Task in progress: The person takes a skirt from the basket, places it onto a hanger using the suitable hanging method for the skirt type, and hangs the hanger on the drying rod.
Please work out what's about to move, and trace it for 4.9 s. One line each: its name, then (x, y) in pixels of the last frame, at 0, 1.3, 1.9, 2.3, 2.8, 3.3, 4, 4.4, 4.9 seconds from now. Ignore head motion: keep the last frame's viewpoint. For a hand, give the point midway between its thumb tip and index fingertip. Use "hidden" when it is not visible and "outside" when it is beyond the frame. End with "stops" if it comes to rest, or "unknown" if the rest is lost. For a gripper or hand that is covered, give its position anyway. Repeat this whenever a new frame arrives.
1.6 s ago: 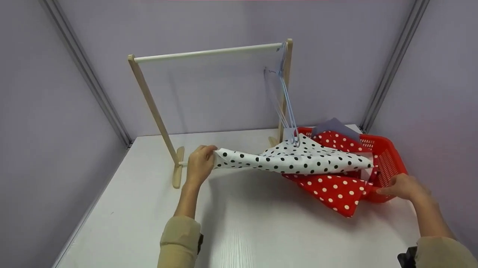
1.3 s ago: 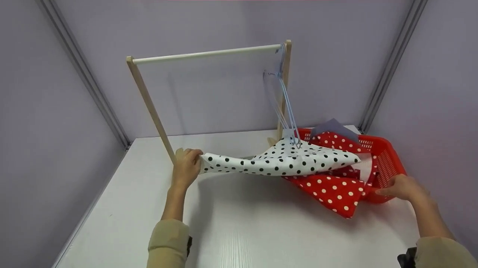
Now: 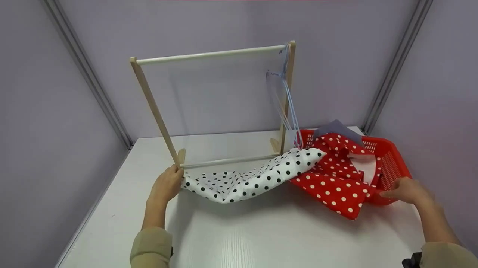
white skirt with black polka dots: (250, 181) (243, 185) (244, 184) (236, 184) (234, 188) (237, 193) (232, 194) (234, 189) (229, 192)
left hand: (180, 176) (183, 202) (188, 175) (191, 154) (193, 160) (215, 173) (197, 170) (178, 177) (159, 161)
right hand: (385, 196) (282, 174) (267, 176) (258, 198) (253, 208) (228, 169) (224, 160) (235, 152) (259, 169)

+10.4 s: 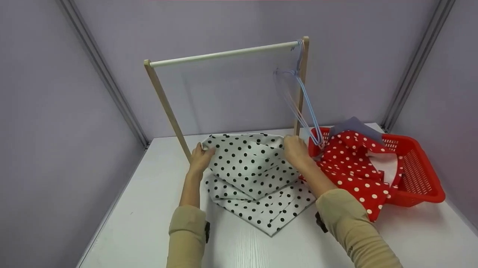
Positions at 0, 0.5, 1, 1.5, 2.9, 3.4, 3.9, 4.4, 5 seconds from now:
white skirt with black polka dots: (255, 177) (251, 184) (252, 182) (249, 173) (248, 169) (242, 169) (242, 170) (240, 174) (240, 185)
left hand: (205, 146) (227, 191) (238, 215) (256, 206) (241, 181) (233, 185) (200, 185) (191, 192) (185, 222)
right hand: (286, 146) (269, 182) (276, 221) (268, 197) (263, 180) (263, 169) (261, 183) (255, 202) (267, 222)

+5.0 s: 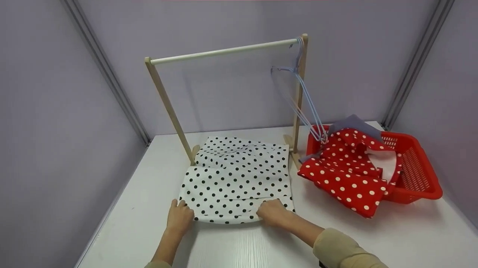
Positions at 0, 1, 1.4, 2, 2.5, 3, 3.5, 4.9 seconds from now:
left hand: (185, 217) (199, 212) (205, 217) (200, 204) (227, 212) (240, 212) (239, 213) (240, 217)
right hand: (265, 218) (273, 213) (277, 213) (279, 202) (277, 206) (275, 203) (281, 156) (304, 105)

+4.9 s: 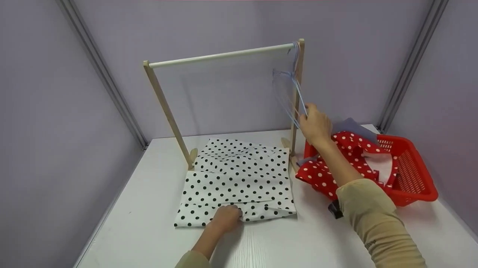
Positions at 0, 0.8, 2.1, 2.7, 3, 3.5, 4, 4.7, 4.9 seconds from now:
white skirt with black polka dots: (239, 182) (238, 182) (234, 184) (230, 181) (229, 180) (226, 176) (223, 174) stops
light blue wire hanger: (296, 103) (291, 101) (281, 176) (292, 187) (291, 190) (290, 188) (296, 186) (289, 183) (288, 183)
left hand: (238, 220) (241, 220) (257, 215) (242, 199) (234, 193) (224, 181) (220, 176) (215, 172) (213, 171)
right hand: (302, 109) (292, 104) (283, 168) (287, 172) (287, 169) (293, 166) (294, 162) (290, 161) (288, 160)

